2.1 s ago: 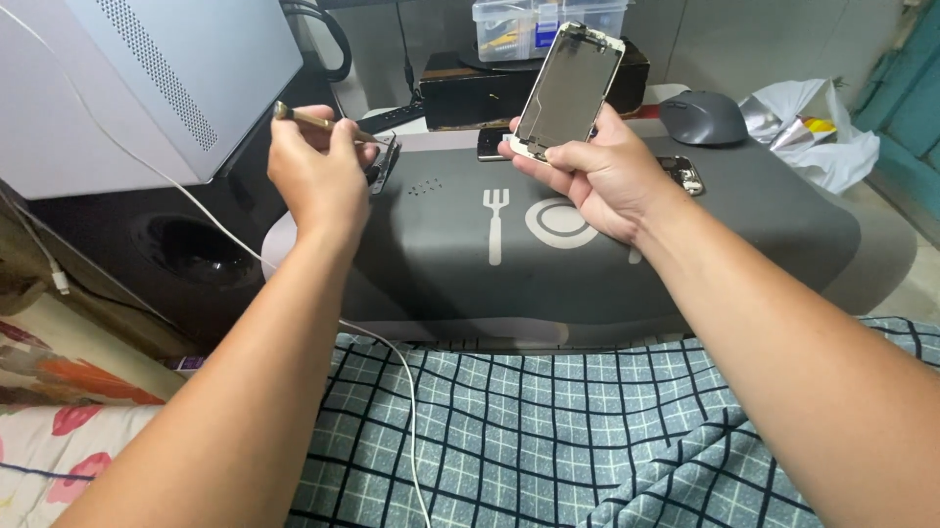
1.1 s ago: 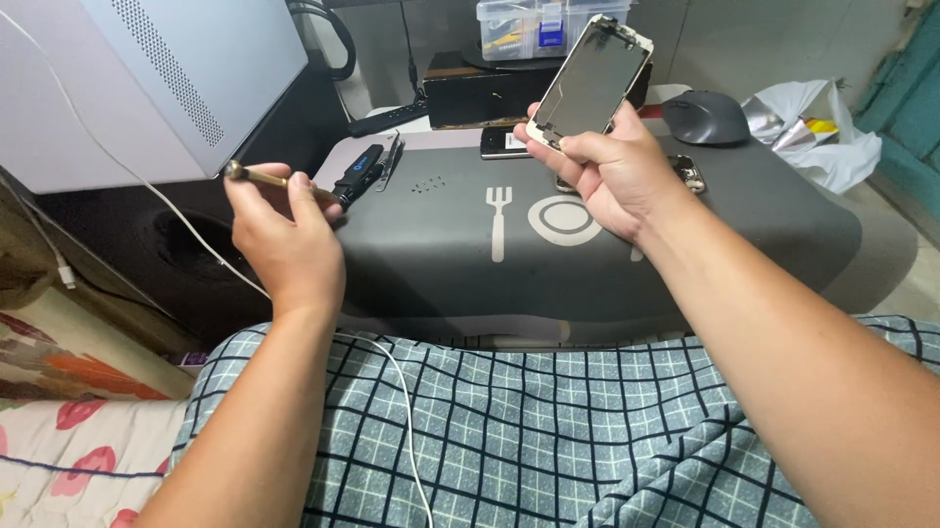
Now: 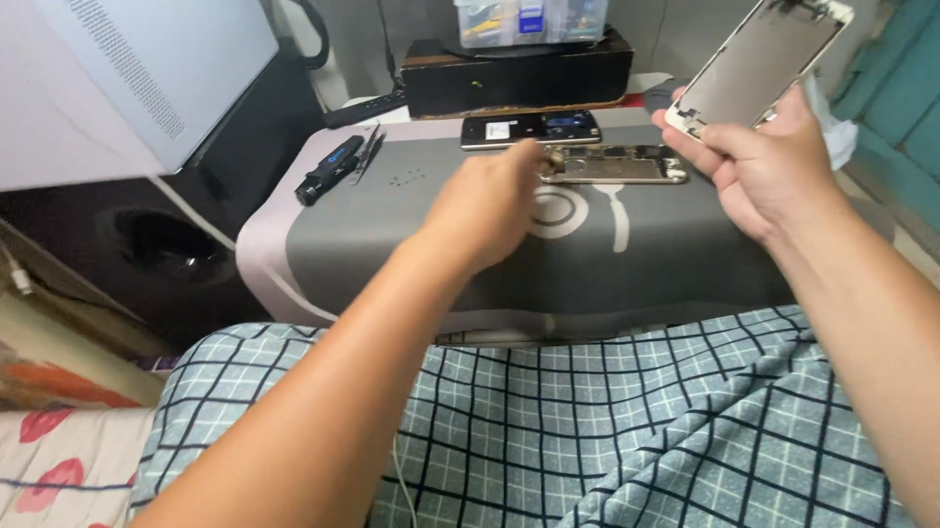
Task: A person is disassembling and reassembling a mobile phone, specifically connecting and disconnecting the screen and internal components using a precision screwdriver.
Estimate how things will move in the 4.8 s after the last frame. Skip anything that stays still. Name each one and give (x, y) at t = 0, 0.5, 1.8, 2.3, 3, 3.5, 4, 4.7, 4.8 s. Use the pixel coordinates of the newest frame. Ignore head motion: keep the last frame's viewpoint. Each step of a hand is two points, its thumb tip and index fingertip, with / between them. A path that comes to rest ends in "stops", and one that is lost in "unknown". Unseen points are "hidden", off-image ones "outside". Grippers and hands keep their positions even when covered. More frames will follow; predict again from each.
gold precision screwdriver: (394, 187) (523, 186) (484, 100) (550, 123) (558, 127) (517, 128) (491, 125) (319, 121) (320, 120)
white-framed phone screen assembly: (759, 67) (762, 61) (713, 78) stops
opened gold phone body: (613, 164) (574, 178) (543, 178) stops
left hand: (529, 181)/(539, 163) (528, 199)/(518, 191) (503, 94)/(513, 100) (566, 129)/(530, 48) (571, 134)/(541, 51) (531, 125)/(481, 69) (496, 133)/(462, 79) (343, 170)/(342, 164) (340, 172)/(344, 166)
right hand: (709, 140)/(742, 60) (712, 133)/(737, 68) (689, 152)/(690, 80) stops

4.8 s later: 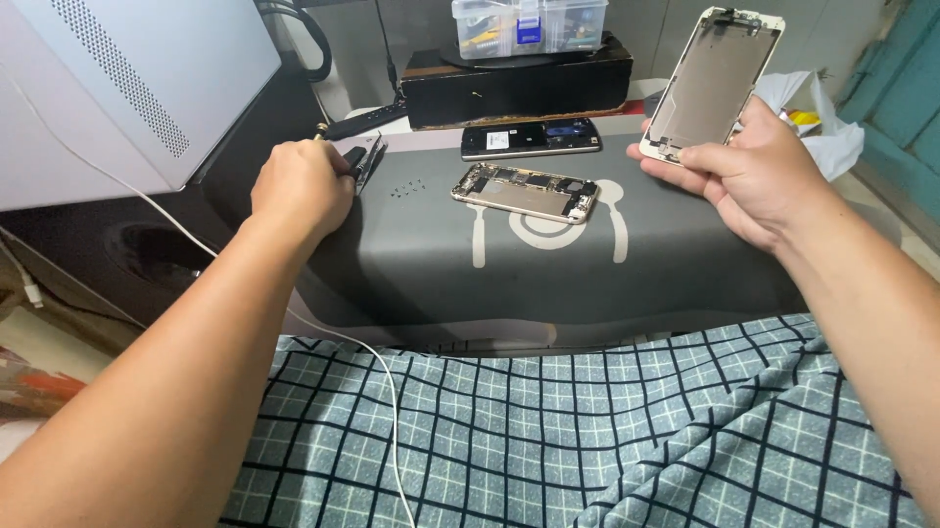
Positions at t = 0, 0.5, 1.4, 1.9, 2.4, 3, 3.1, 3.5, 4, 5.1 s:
gold precision screwdriver: (319, 136) (432, 142) (488, 189) (480, 124) (422, 169) (417, 155) (417, 156) (416, 158) (417, 157) (440, 140)
white-framed phone screen assembly: (712, 88) (712, 86) (712, 85) (711, 87) (704, 89) (707, 90) (707, 90) (705, 92) (677, 90) (635, 81)
opened gold phone body: (524, 192) (524, 192) (534, 216) (551, 200) stops
left hand: (338, 187)/(343, 180) (454, 189)/(459, 177) (509, 242)/(513, 234) (491, 173)/(513, 150) (413, 142)/(425, 115) (432, 147)/(382, 116) (433, 147)/(385, 118) (425, 153)/(383, 121) (427, 152)/(388, 121) (460, 137)/(413, 82)
right hand: (688, 162)/(685, 93) (691, 161)/(685, 93) (691, 160)/(687, 93) (688, 159)/(685, 94) (687, 163)/(679, 98) (688, 162)/(681, 97) (688, 162)/(681, 97) (687, 165)/(682, 99) (664, 156)/(648, 104) (620, 150)/(610, 97)

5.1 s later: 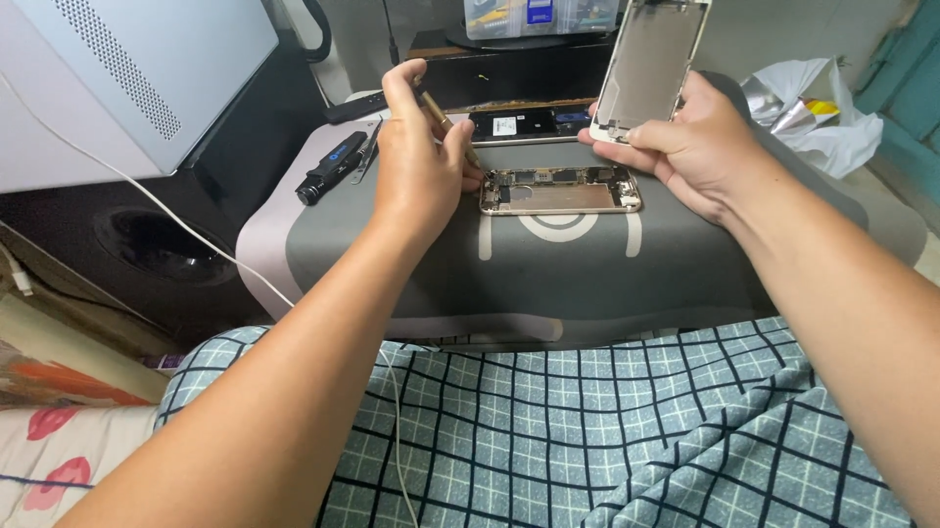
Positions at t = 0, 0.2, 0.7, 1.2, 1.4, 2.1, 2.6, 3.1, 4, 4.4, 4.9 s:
gold precision screwdriver: (445, 123) (428, 116) (523, 166) (497, 161) (494, 154) (450, 120) (525, 154) (515, 223) (513, 228) (512, 229) (488, 199)
left hand: (466, 120)/(418, 60) (442, 116)/(412, 50) (532, 217)/(531, 213) (490, 213)/(498, 214) (488, 204)/(495, 204) (483, 136)/(478, 86) (554, 221)/(549, 202) (536, 262)/(535, 255) (525, 266)/(530, 264) (524, 266)/(528, 266) (508, 239)/(516, 229)

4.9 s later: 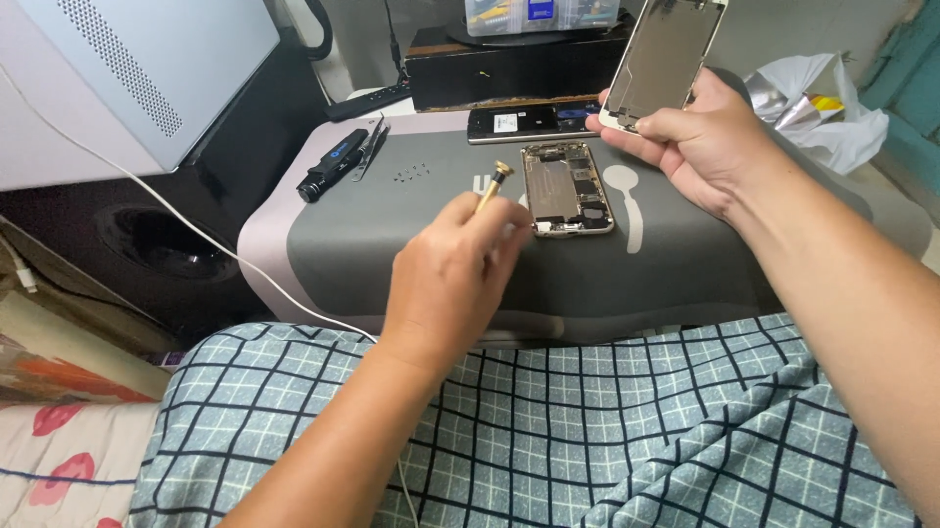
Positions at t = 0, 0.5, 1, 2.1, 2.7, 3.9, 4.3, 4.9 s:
gold precision screwdriver: (488, 197) (359, 176) hidden hidden hidden hidden hidden hidden
white-framed phone screen assembly: (664, 62) (663, 63) (667, 64) (666, 51) (680, 51) (582, 180) (558, 180) (515, 190)
opened gold phone body: (567, 188) (567, 188) (567, 188) (567, 188) (567, 188) (574, 209) (549, 199) (513, 203)
black phone with white label: (535, 120) (535, 120) (535, 120) (535, 120) (535, 120) (535, 120) (535, 120) (554, 109)
left hand: (508, 236)/(516, 226) (371, 216)/(397, 178) (359, 160)/(346, 155) (672, 80)/(604, 113) (682, 67)/(627, 85) (610, 177)/(537, 164) (569, 216)/(507, 189) (512, 222)/(454, 195)
right hand: (646, 131)/(631, 79) (646, 132)/(632, 78) (647, 131)/(634, 80) (631, 126)/(638, 83) (648, 111)/(627, 85) (651, 118)/(643, 87) (613, 135)/(577, 113) (603, 141)/(552, 134)

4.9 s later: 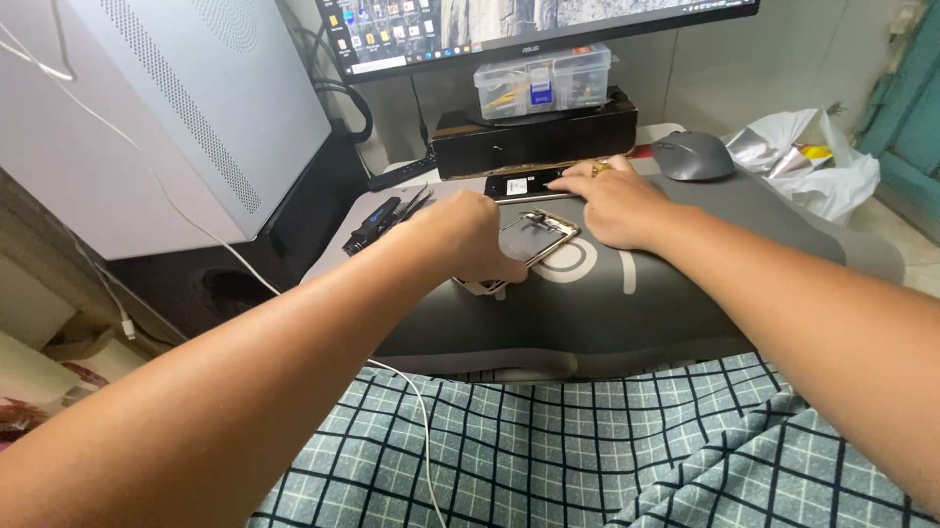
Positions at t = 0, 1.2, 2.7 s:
white-framed phone screen assembly: (520, 245) (539, 181) (523, 179)
opened gold phone body: (521, 255) (540, 188) (524, 188)
black phone with white label: (540, 183) (639, 213) (515, 244)
left hand: (521, 272)/(471, 250) (520, 200)/(508, 176) (387, 184)/(344, 156)
right hand: (601, 199)/(557, 194) (601, 254)/(630, 233) (538, 230)/(544, 212)

